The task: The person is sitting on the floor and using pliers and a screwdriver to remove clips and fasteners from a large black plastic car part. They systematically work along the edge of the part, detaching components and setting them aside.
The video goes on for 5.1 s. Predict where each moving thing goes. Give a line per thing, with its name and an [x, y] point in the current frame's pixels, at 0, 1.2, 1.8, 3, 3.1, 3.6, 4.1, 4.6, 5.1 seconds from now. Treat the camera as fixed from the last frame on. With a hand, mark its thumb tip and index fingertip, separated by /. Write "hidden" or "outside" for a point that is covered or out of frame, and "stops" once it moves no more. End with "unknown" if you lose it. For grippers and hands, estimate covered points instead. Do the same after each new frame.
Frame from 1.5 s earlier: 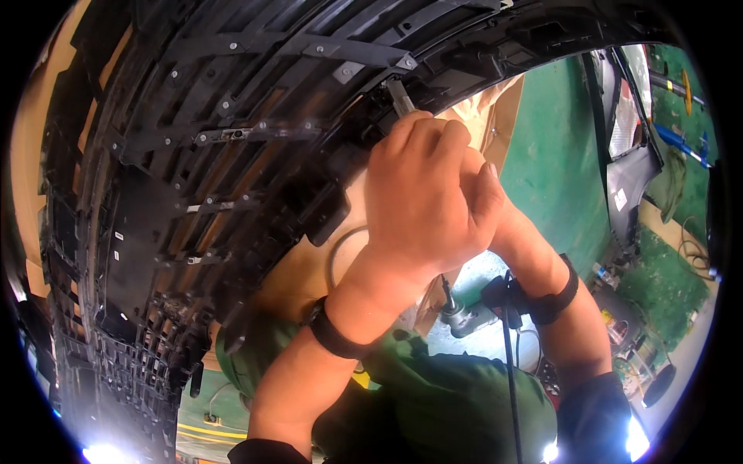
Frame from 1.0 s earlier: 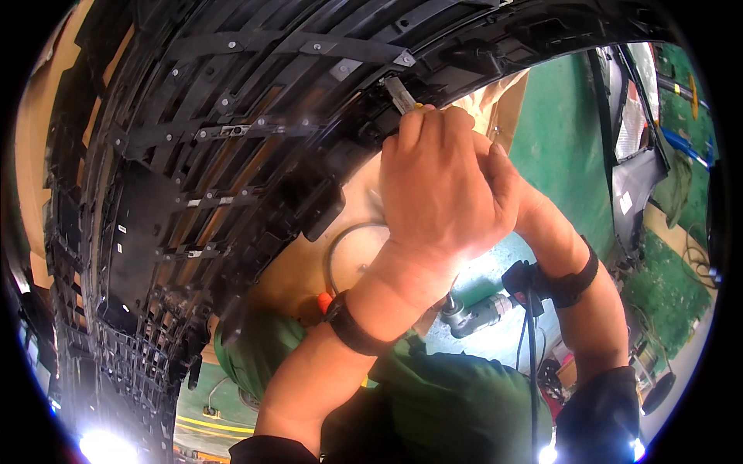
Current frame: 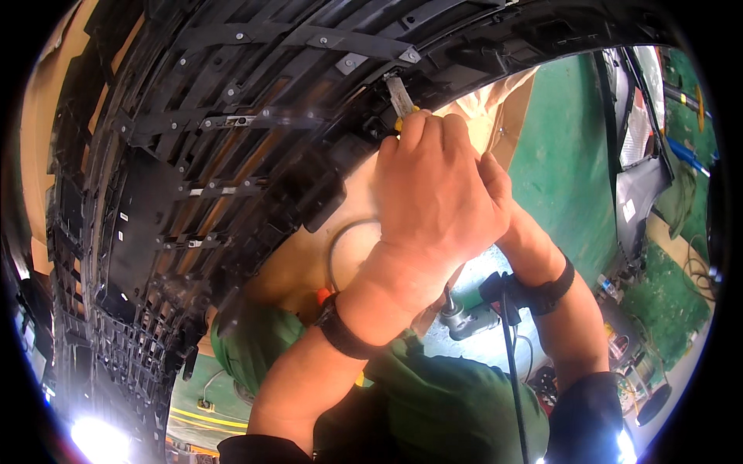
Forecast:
yellow and black utility knife: [405, 114] [379, 90] [390, 93] [387, 96] [394, 93] [457, 105] [487, 109] stops
left hand: [478, 159]/[466, 149] [317, 161]/[285, 127] [314, 159]/[294, 134] [308, 175]/[296, 136] [306, 171]/[295, 135] [294, 191]/[284, 136] [308, 176]/[291, 140] [310, 161]/[293, 146] [295, 167]/[291, 146]
right hand: [411, 164]/[404, 159] [379, 101]/[376, 120] [381, 110]/[402, 126] [367, 109]/[388, 130] [384, 112]/[407, 120] [455, 129]/[454, 136] [464, 155]/[469, 122] [417, 119]/[429, 88] [400, 75]/[394, 50]

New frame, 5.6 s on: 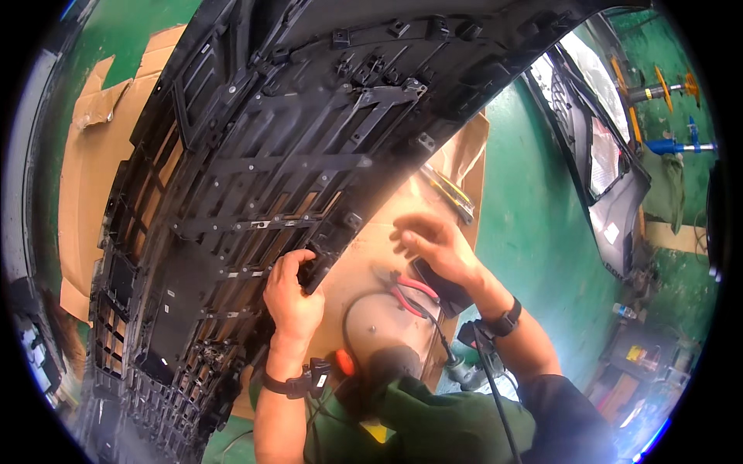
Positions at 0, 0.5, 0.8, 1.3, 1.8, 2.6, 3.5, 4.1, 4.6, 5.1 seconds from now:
red-handled cutting pliers: [406, 290] [406, 290] [396, 283] [420, 313] [453, 264] [451, 234] [467, 227] [476, 221] [478, 225] [468, 225]
left hand: [305, 275]/[307, 256] [323, 301]/[312, 279] [320, 314]/[312, 284] [320, 332]/[315, 300] [330, 339]/[315, 309] [392, 259]/[387, 234] [413, 249]/[416, 246] [430, 244]/[422, 254] [428, 274]/[413, 261] [432, 251]/[418, 217]
right hand: [403, 236]/[395, 225] [408, 307]/[404, 290] [407, 312]/[400, 287] [424, 326]/[419, 304] [431, 291]/[416, 267] [431, 283]/[406, 227] [455, 258]/[427, 213] [459, 247]/[449, 211] [476, 255]/[455, 219] [472, 255]/[434, 214]

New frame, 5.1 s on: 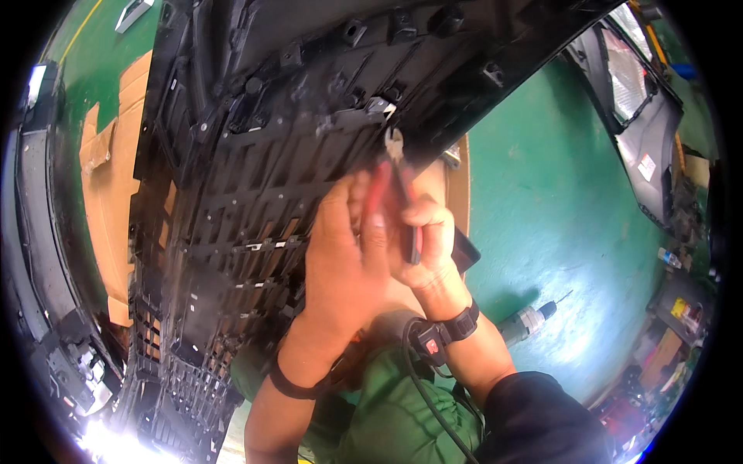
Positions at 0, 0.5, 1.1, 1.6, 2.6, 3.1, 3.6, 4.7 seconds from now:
red-handled cutting pliers: [395, 180] [430, 203] [452, 70] [435, 87] [364, 180] [381, 170] [411, 179] [438, 86]
left hand: [374, 216]/[353, 179] [353, 271]/[338, 240] [336, 274]/[328, 267] [336, 274]/[329, 272] [337, 197]/[343, 173] [349, 179]/[353, 156] [408, 193]/[405, 196] [365, 240]/[353, 229]
right hand: [422, 215]/[366, 172] [413, 256]/[408, 235] [488, 57]/[452, 16] [453, 75]/[412, 38] [365, 242]/[341, 195] [371, 224]/[350, 175] [418, 211]/[419, 184] [444, 78]/[440, 45]

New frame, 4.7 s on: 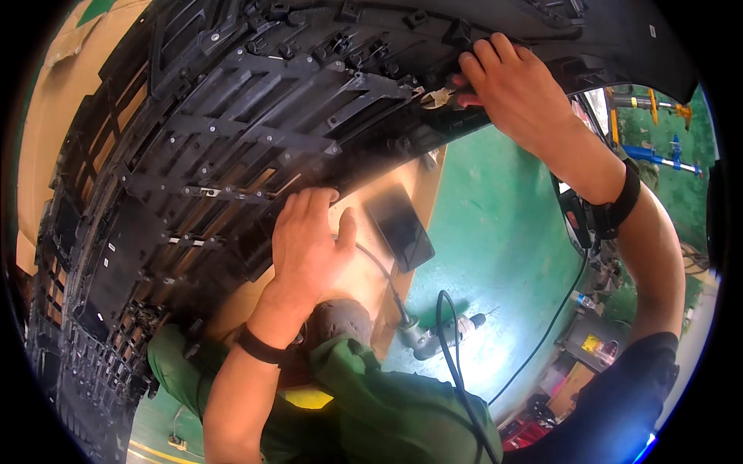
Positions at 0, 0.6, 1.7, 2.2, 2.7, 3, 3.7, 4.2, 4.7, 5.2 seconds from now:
red-handled cutting pliers: [462, 93] [463, 91] [457, 89] [382, 126] [393, 161] [324, 254] [299, 325] [288, 335] [294, 314] [294, 314]
left hand: [345, 211]/[334, 197] [347, 204]/[334, 197] [333, 191]/[321, 206] [335, 195]/[326, 205] [354, 209]/[342, 167] [318, 291]/[310, 247] [279, 313]/[272, 308] [272, 301]/[262, 302] [254, 344]/[236, 340] [254, 333]/[249, 334]
right hand: [469, 89]/[480, 64] [482, 84]/[468, 47] [469, 95]/[482, 74] [442, 150]/[412, 130] [396, 212]/[352, 161] [328, 297]/[309, 270] [339, 294]/[331, 287] [322, 302]/[310, 285] [327, 296]/[320, 286] [344, 278]/[337, 269]

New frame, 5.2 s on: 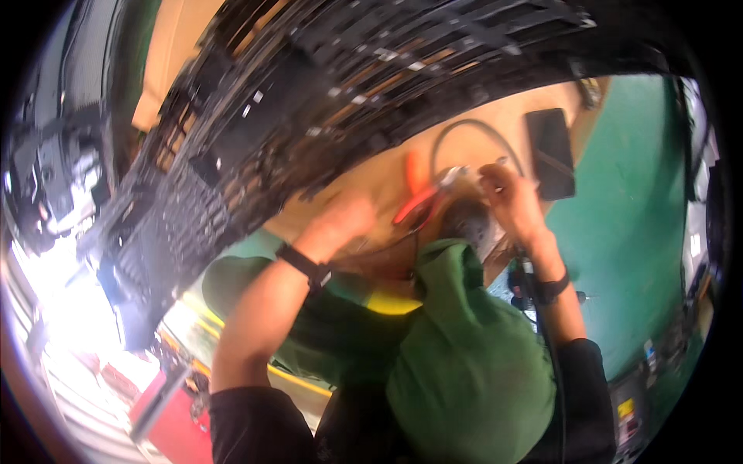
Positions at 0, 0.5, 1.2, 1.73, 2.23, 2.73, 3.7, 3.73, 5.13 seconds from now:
yellow and black utility knife: [587, 92] [587, 92] [587, 92] [587, 92] [581, 88] [569, 103] [579, 73] [593, 55] [542, 56]
bunch of red-handled screwdrivers: hidden [397, 275] [372, 228] [380, 200] hidden hidden hidden hidden hidden
left hand: [376, 212]/[369, 212] [381, 278]/[378, 270] [358, 240]/[355, 227] [381, 224]/[371, 216] [422, 197]/[412, 177] [561, 136]/[548, 90] [595, 109]/[606, 76] [599, 113]/[611, 83] [535, 91]/[541, 107]
right hand: [485, 183]/[481, 173] [451, 181]/[448, 173] [583, 207]/[579, 198] [573, 180]/[586, 168] [577, 102]/[588, 103] [542, 127]/[544, 120] [535, 100]/[554, 94] [533, 100]/[555, 96] [491, 88]/[505, 81]

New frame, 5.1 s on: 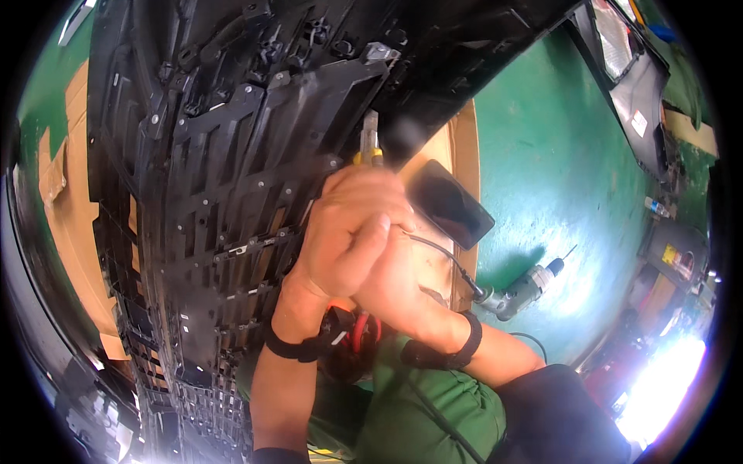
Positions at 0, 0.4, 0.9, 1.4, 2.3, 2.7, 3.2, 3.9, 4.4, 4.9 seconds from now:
yellow and black utility knife: [369, 160] [417, 127] [415, 117] [415, 119] [415, 121] [408, 121] [377, 120] [406, 110] [404, 100] [398, 97]
left hand: [383, 225]/[402, 221] [452, 205]/[459, 210] [439, 183]/[447, 199] [435, 197]/[452, 198] [433, 201]/[452, 203] [430, 185]/[449, 192] [391, 181]/[418, 184] [431, 178]/[445, 186] [429, 163]/[444, 178] [413, 150]/[437, 171]
right hand: [343, 231]/[352, 209] [376, 230]/[383, 211] [373, 214]/[386, 206] [371, 216]/[388, 207] [380, 223]/[382, 212] [379, 216]/[390, 207] [354, 218]/[361, 211] [371, 204]/[377, 189] [369, 198]/[373, 188] [364, 202]/[366, 174]

